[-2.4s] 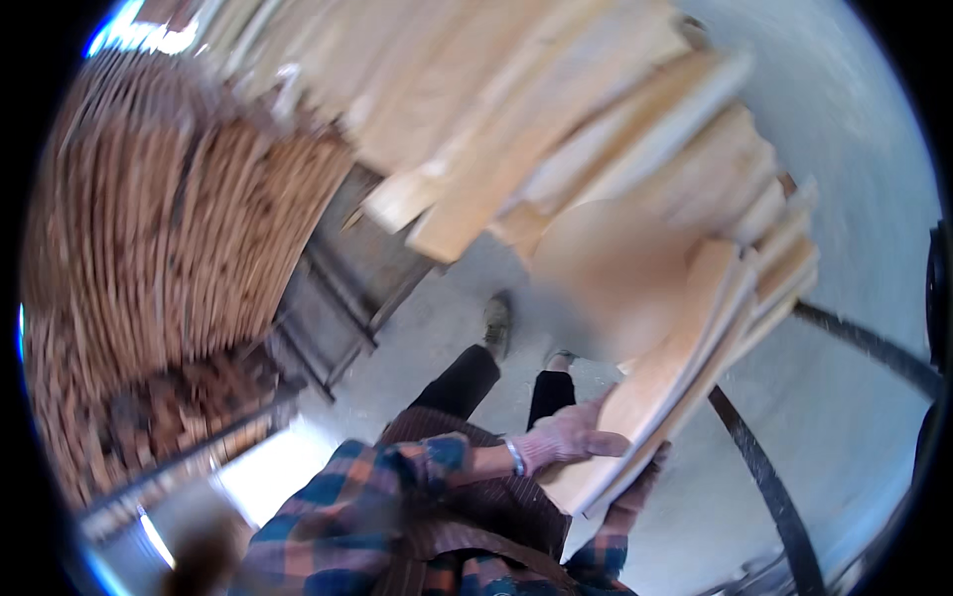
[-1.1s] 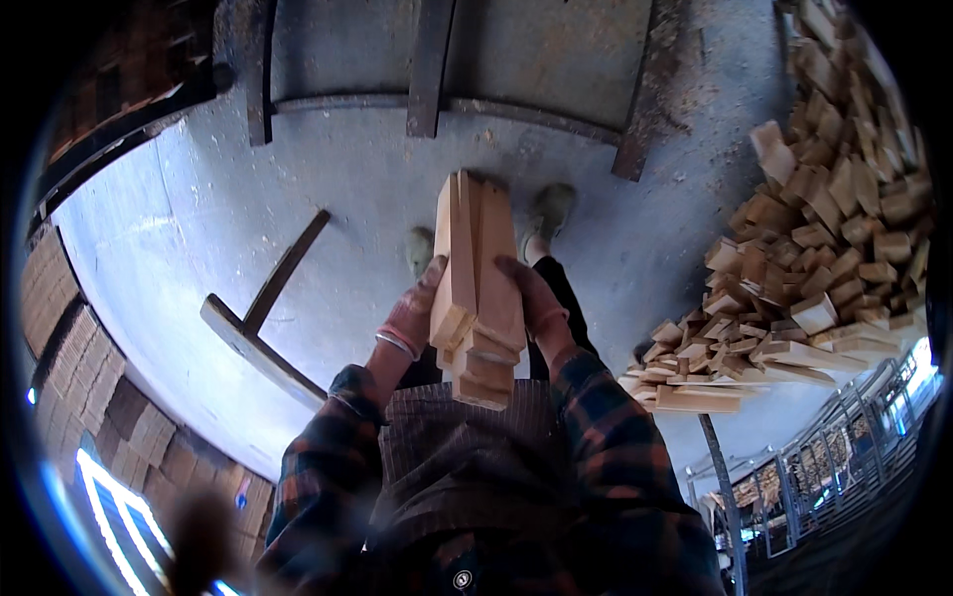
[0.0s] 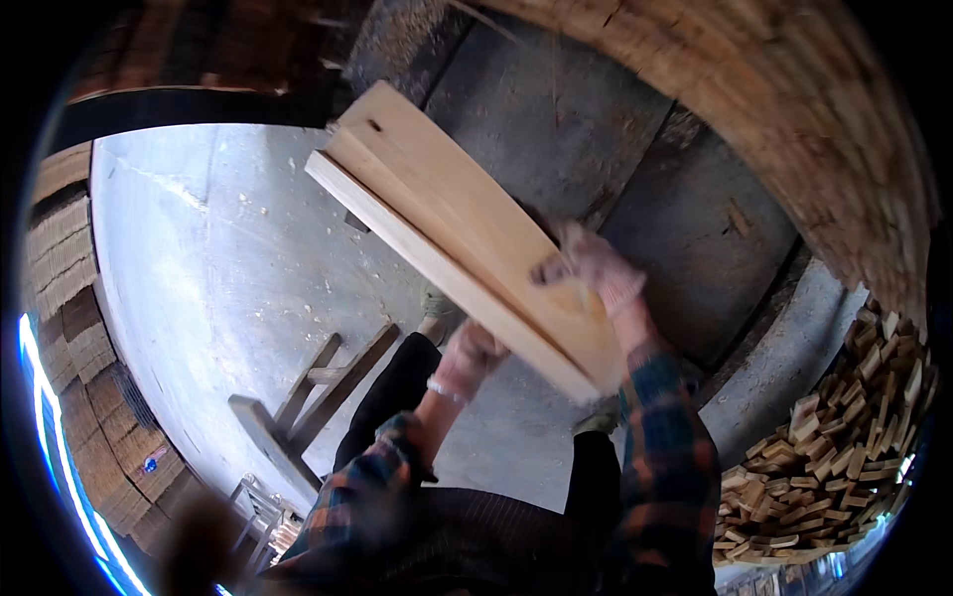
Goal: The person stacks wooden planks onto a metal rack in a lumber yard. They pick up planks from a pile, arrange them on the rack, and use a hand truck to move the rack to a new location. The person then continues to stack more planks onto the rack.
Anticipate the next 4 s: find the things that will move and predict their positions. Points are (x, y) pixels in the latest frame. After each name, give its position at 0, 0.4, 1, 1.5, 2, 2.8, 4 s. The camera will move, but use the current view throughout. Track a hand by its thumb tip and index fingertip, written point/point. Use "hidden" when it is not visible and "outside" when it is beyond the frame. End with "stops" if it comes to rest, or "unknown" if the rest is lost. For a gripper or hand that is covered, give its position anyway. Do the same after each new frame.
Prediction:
pair of pale planks with a dark end knot: (469, 223) (454, 219) (466, 220) (469, 177) (533, 86) (555, 72) (562, 75)
pair of pale planks with orange edges: (447, 279) (432, 256) (440, 256) stops
left hand: (507, 336)/(510, 322) (467, 291)/(470, 272) (487, 325)/(502, 310) (504, 322)/(506, 305) (514, 319)/(519, 300) (509, 324)/(515, 302) (509, 324)/(505, 317)
right hand: (537, 270)/(537, 238) (480, 248)/(486, 194) (486, 227)/(481, 199) (500, 220)/(486, 151) (559, 123)/(534, 77) (556, 86)/(526, 50) (514, 250)/(521, 227)

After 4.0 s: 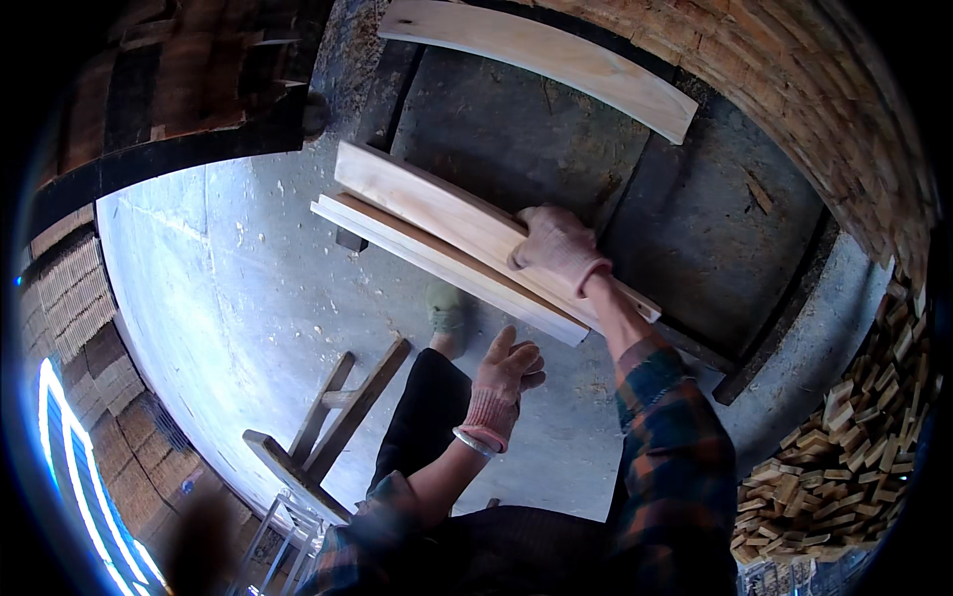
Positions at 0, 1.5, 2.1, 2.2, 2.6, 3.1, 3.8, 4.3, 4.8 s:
wooden plank with a round knot: (484, 235) (621, 279) hidden hidden hidden hidden (764, 190) stops
pinkish plank with a splinter: (494, 226) (650, 286) (756, 188) (758, 190) (766, 200) (760, 188) (687, 272) (691, 281) (691, 281)
smooth pale wooden plank: hidden (482, 236) (482, 236) (482, 236) (482, 236) (482, 236) (482, 236) (490, 223) (603, 259)
left hand: (520, 341)/(518, 330) (628, 423)/(597, 361) (609, 398)/(586, 353) (602, 395)/(582, 351) (582, 388)/(577, 346) (615, 383)/(593, 342) (579, 366)/(558, 347) (556, 366)/(535, 353) (562, 365)/(547, 346)
right hand: (520, 259)/(526, 231) (632, 336)/(656, 266) (765, 219)/(761, 166) (765, 214)/(760, 167) (761, 204)/(751, 158) (773, 216)/(766, 168) (696, 313)/(707, 254) (526, 257)/(518, 216) (643, 281)/(632, 250)

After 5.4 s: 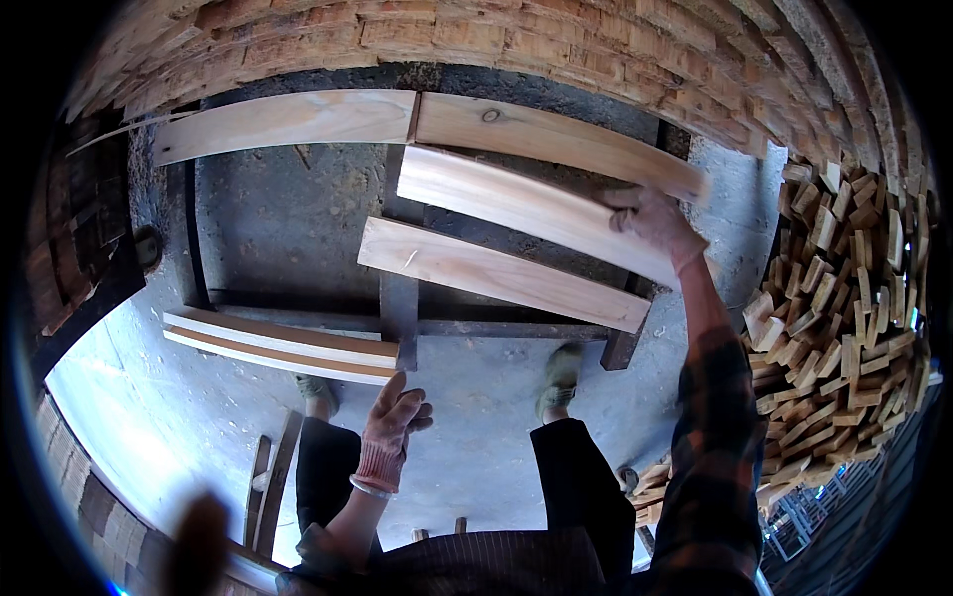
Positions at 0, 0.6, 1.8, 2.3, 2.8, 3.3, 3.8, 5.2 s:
wooden plank with a round knot: (566, 140) (555, 141) (562, 145) (557, 147) (548, 141) (594, 142) stops
pinkish plank with a splinter: (503, 277) (503, 277) (503, 277) (503, 277) (503, 277) (382, 300) (401, 344) (526, 384)
smooth pale wooden plank: (558, 212) (529, 201) hidden hidden hidden hidden hidden hidden
pair of pale planks with orange edges: (278, 347) (278, 347) (278, 347) (278, 347) (278, 347) (278, 347) (291, 347) (294, 359)
left hand: (413, 396)/(408, 378) (416, 394)/(410, 377) (420, 400)/(415, 383) (411, 397)/(410, 380) (403, 403)/(402, 389) (332, 400)/(337, 395) (311, 358)/(309, 348) (277, 371)/(269, 329)
right hand: (608, 223)/(594, 203) (593, 171)/(568, 106) (578, 175)/(570, 109) (575, 157)/(559, 106) (535, 209)/(531, 136) (430, 342)/(405, 257) (433, 398)/(432, 314) (550, 396)/(537, 355)

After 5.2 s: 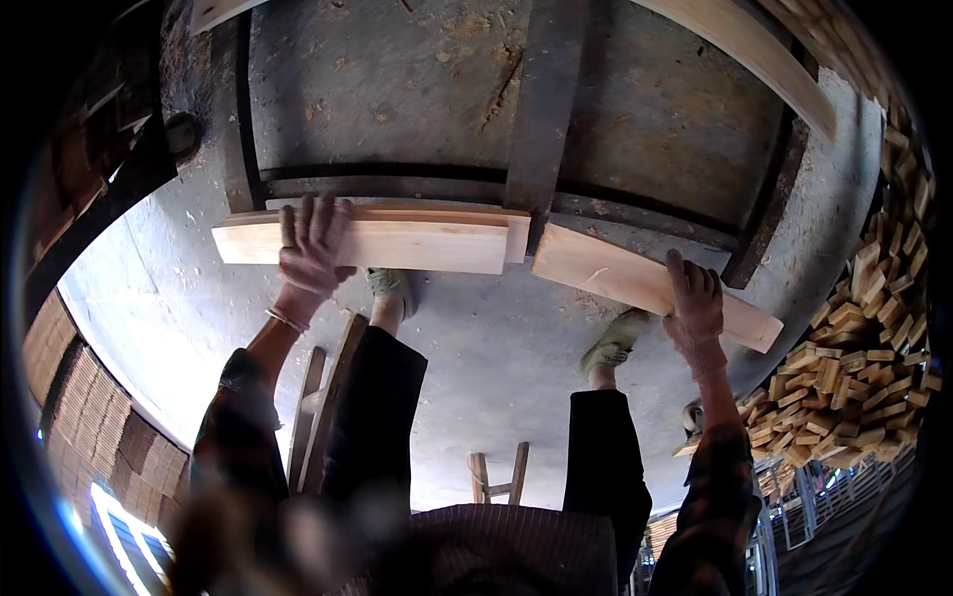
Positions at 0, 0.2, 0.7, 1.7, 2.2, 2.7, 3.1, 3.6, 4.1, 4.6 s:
pinkish plank with a splinter: (658, 286) (660, 281) (662, 291) (333, 144) (275, 55) hidden hidden hidden hidden hidden
pair of pale planks with orange edges: (369, 241) (369, 235) (367, 224) stops
light pinkish wooden plank: hidden hidden hidden hidden hidden (870, 446) (825, 491) (821, 507) (834, 463) (834, 436)
yellowish wooden plank: hidden hidden hidden hidden hidden (881, 425) (874, 430) (850, 471) (850, 456) (853, 462)
left hand: (345, 258)/(342, 199) (352, 239)/(357, 191) (354, 214)/(367, 183) (292, 185)/(310, 163) (387, 213)/(402, 187) (839, 438)/(855, 397) (847, 418)/(887, 396) (823, 489)/(824, 451) (839, 458)/(830, 435) (847, 464)/(840, 443)
right hand: (677, 306)/(676, 253) (681, 296)/(678, 247) (681, 306)/(683, 256) (416, 236)/(468, 155) (654, 457)/(670, 435) (855, 431)/(842, 429) (789, 510)/(801, 477) (788, 530)/(797, 490) (823, 456)/(816, 452) (833, 428)/(824, 442)

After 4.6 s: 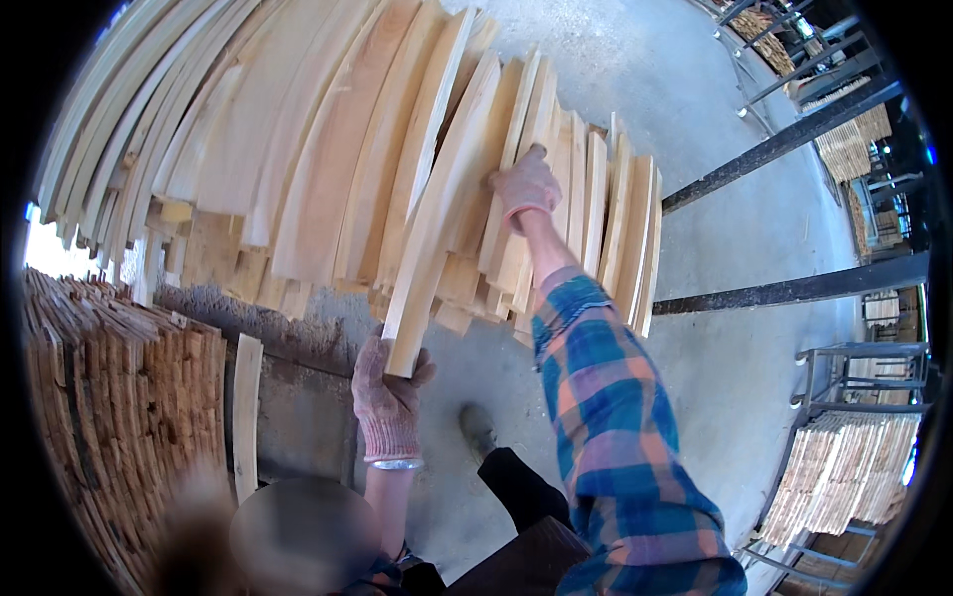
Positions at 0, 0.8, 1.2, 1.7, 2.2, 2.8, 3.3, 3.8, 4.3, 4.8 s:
pinkish plank with a splinter: hidden (310, 569) (310, 569) (310, 569) (310, 569) (310, 569) (310, 569) (315, 552) (381, 467) (384, 453)
light pinkish wooden plank: (514, 164) (459, 509) (354, 527) (342, 461) (338, 468) (365, 465) (372, 457) (372, 457) (372, 457) hidden
yellowish wooden plank: (439, 216) (452, 504) (360, 522) (355, 455) (370, 508) (394, 566) (392, 570) (403, 575) (397, 567) (392, 559)
left hand: (374, 348)/(390, 330) (467, 561)/(475, 551) (439, 571)/(432, 556) (409, 548)/(404, 543) (400, 545)/(398, 531) (387, 573)/(396, 566) (381, 578)/(393, 567) (401, 590)/(399, 574) (394, 575)/(394, 567) (388, 564)/(382, 563)
right hand: (496, 184)/(545, 159) (470, 489)/(448, 474) (374, 537)/(348, 500) (356, 451)/(337, 467) (385, 509)/(352, 516) (380, 468)/(347, 471) (358, 500)/(329, 486) (306, 553)/(303, 547) (370, 471)/(359, 465) (373, 464)/(352, 467)

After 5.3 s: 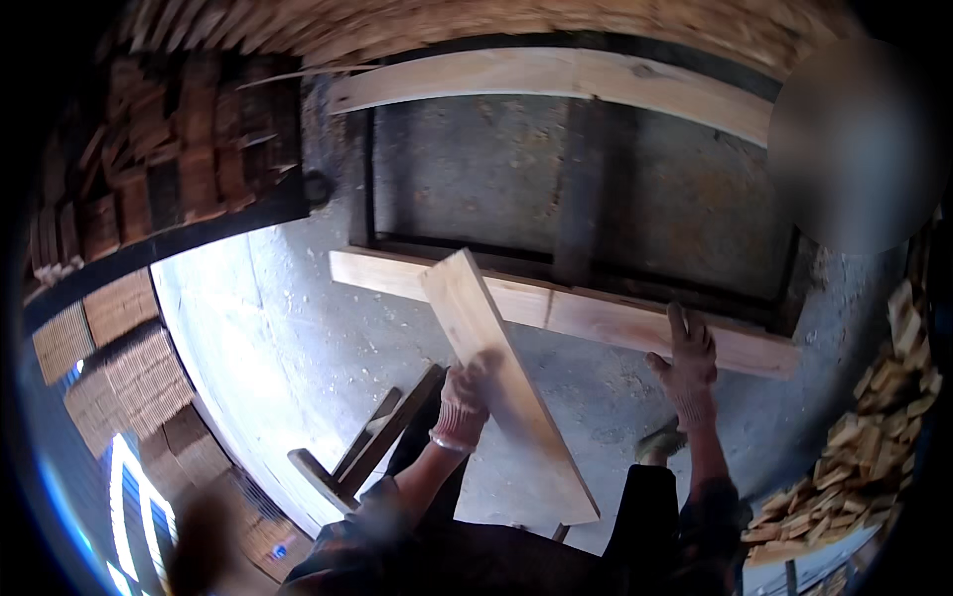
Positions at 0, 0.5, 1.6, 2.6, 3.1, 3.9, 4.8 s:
pinkish plank with a splinter: (677, 332) (695, 345) (695, 345) (695, 345) (695, 345) (695, 345) hidden
yellowish wooden plank: (506, 384) (371, 194) (364, 176) (348, 176) (348, 176) hidden hidden
left hand: (488, 375)/(488, 350) (390, 200)/(359, 177) (377, 205)/(348, 185) (236, 127)/(244, 115) (306, 409)/(306, 377) unknown
right hand: (658, 353)/(675, 303) (528, 292)/(543, 244) (505, 309)/(487, 267) (481, 294)/(468, 263) (537, 387)/(567, 353) (885, 495)/(883, 487) unknown

